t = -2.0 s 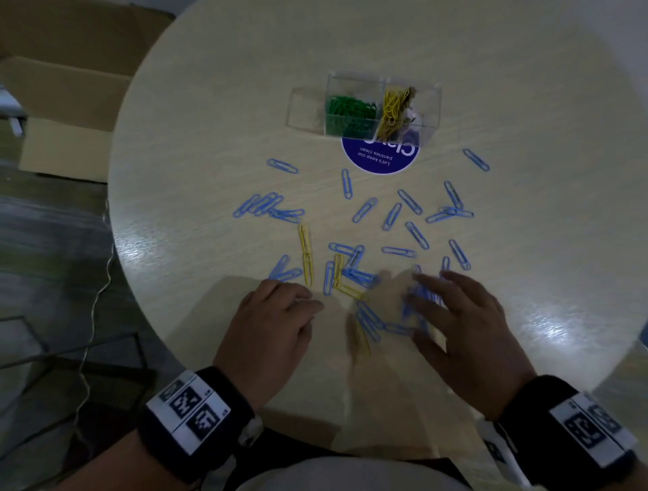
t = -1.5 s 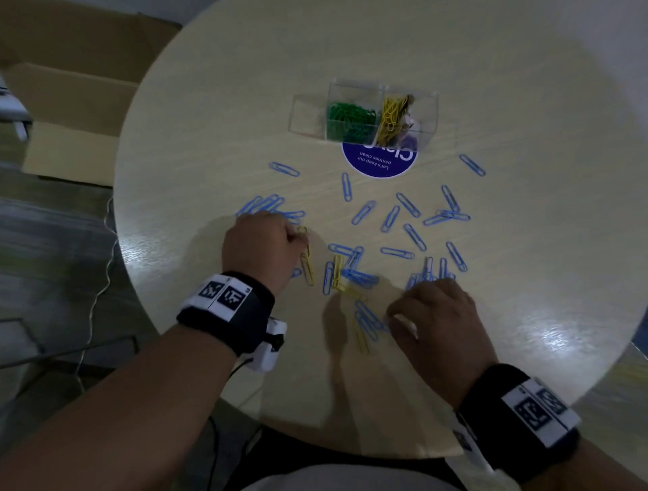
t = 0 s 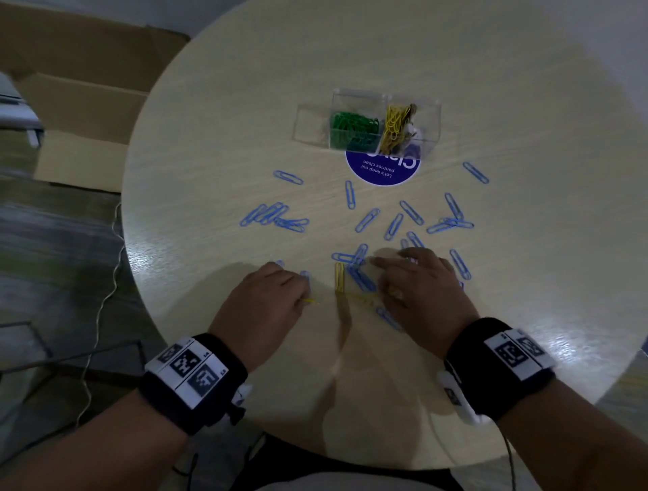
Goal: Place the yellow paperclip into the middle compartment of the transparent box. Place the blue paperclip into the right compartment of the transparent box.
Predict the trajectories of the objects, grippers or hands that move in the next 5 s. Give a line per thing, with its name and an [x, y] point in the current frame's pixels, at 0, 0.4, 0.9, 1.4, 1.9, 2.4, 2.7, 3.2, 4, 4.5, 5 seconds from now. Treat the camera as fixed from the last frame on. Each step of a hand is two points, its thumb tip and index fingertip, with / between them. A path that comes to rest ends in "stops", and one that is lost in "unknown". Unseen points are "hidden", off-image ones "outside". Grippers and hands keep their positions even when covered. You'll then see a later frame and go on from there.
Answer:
bunch of yellow paperclips: [309, 300] [337, 293] [324, 289] [357, 215] [406, 109] hidden hidden hidden hidden hidden hidden
yellow paperclip: [393, 294] [392, 293] [390, 293] [420, 233] [453, 166] [410, 103] [397, 114] hidden hidden hidden hidden
blue paperclip: [289, 177] [289, 177] [289, 177] [289, 177] [289, 177] [289, 177] [289, 177] [289, 177] [289, 177] [302, 183] hidden
blue paperclip: [476, 172] [476, 172] [476, 172] [476, 172] [476, 172] [476, 172] [476, 172] [476, 172] [476, 172] [447, 198] hidden
bunch of blue paperclips: [273, 216] [273, 216] [273, 216] [273, 216] [273, 216] [273, 216] [273, 216] [273, 216] [318, 226] [336, 227] [341, 232]
bunch of blue paperclips: [437, 290] [437, 290] [437, 290] [437, 290] [437, 290] [437, 290] [437, 290] [439, 291] [383, 244] [377, 238] [385, 232]
left hand: [307, 293]/[301, 303] [327, 295]/[328, 288] [313, 284]/[312, 281] [351, 213]/[345, 212] [402, 103]/[393, 107] [351, 91]/[349, 86] [340, 110]/[340, 105] [299, 309]/[270, 304] [305, 238]/[312, 215] [292, 193]/[297, 183] [338, 246]/[336, 233]
right hand: [386, 304]/[384, 295] [382, 305]/[380, 300] [386, 301]/[384, 299] [430, 267]/[431, 262] [460, 178]/[465, 174] [410, 100]/[409, 102] [404, 115]/[399, 119] [435, 340]/[455, 310] [407, 257]/[398, 243] [444, 210]/[445, 200] [399, 245]/[399, 233]

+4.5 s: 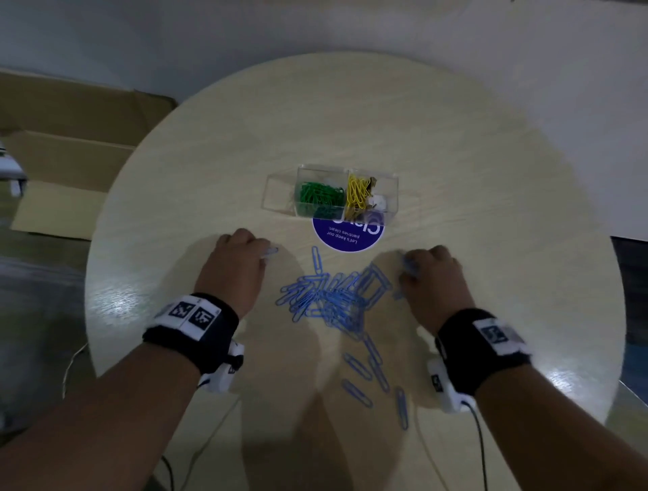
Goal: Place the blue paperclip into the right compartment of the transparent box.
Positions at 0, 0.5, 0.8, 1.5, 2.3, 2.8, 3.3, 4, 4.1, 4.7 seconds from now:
bunch of blue paperclips: [304, 294] [307, 299] [312, 296] [311, 278] [381, 176] [393, 190] hidden hidden hidden hidden
bunch of blue paperclips: [344, 304] [352, 298] [355, 305] [403, 204] [390, 196] [390, 196] hidden hidden hidden hidden
blue paperclip: hidden hidden hidden [411, 231] [408, 230] [408, 230] [404, 247] [397, 179] [395, 177] hidden
bunch of blue paperclips: hidden hidden hidden hidden hidden hidden [317, 259] [307, 273] [306, 275] [297, 287]
left hand: [258, 262]/[265, 251] [303, 317]/[302, 302] [309, 311]/[303, 302] [307, 286]/[307, 286] [376, 188]/[371, 199] [357, 206]/[360, 206] [324, 264]/[321, 256] [319, 254]/[318, 253] [317, 254]/[319, 253] [294, 292]/[291, 292]
right hand: [406, 277]/[408, 265] [363, 314]/[364, 300] [370, 320]/[366, 307] [405, 217]/[407, 221] [425, 214]/[422, 197] [436, 297]/[430, 277] [411, 254]/[407, 254] [401, 195]/[405, 195] [402, 193]/[405, 191] [407, 434]/[429, 397]

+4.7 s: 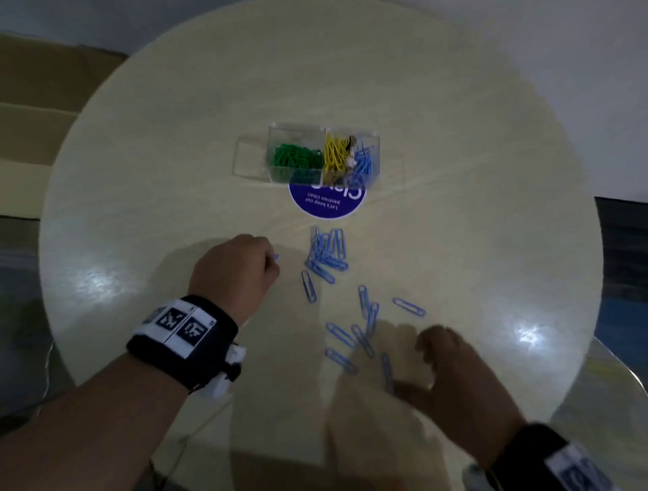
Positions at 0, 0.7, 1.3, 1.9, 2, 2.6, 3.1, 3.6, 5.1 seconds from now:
bunch of blue paperclips: [275, 257] [316, 294] [318, 312] [345, 235] [350, 183] [367, 153] hidden hidden hidden
few blue paperclips: [409, 307] [403, 305] [371, 302] [406, 270] [413, 247] [392, 147] hidden hidden hidden
blue paperclip: [363, 301] [363, 301] [363, 301] [363, 301] [363, 301] [363, 301] [361, 251] [375, 319] [442, 209]
few blue paperclips: hidden hidden hidden hidden hidden [290, 316] [294, 306] [307, 275] [373, 130]
left hand: [272, 263]/[269, 263] [294, 296]/[292, 295] [308, 313]/[303, 311] [341, 248]/[333, 249] [351, 194]/[346, 201] [325, 142]/[334, 147] [298, 320]/[293, 317] [302, 283]/[309, 279] [362, 146]/[361, 153]
right hand: [391, 397]/[413, 360] [398, 322]/[403, 308] [385, 310]/[381, 307] [405, 281]/[406, 277] [413, 254]/[417, 254] [391, 154]/[398, 150] [356, 269]/[369, 265] [381, 332]/[379, 323] [427, 245]/[427, 234]

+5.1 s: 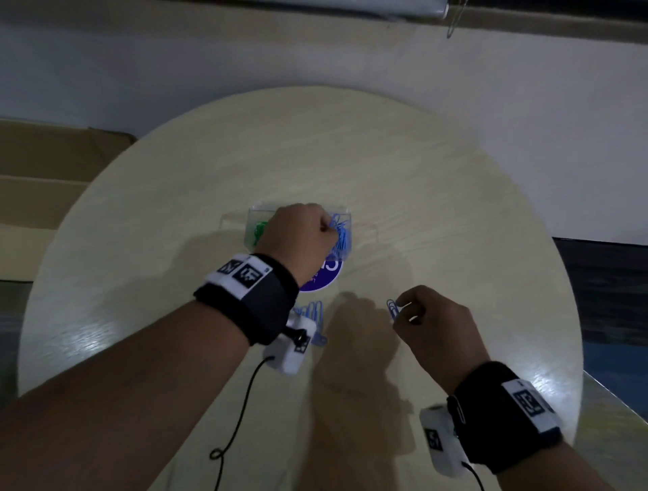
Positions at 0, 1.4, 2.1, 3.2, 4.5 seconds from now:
bunch of blue paperclips: [312, 319] [285, 343] [319, 223] [335, 231] [335, 231]
left hand: [332, 229]/[331, 235] [251, 357]/[252, 352] [314, 225]/[312, 232] [252, 237]/[257, 233] [256, 196]/[259, 224]
right hand: [400, 321]/[398, 310] [313, 349]/[309, 340] [379, 307]/[375, 306] [346, 230]/[346, 226] [344, 197]/[342, 225]

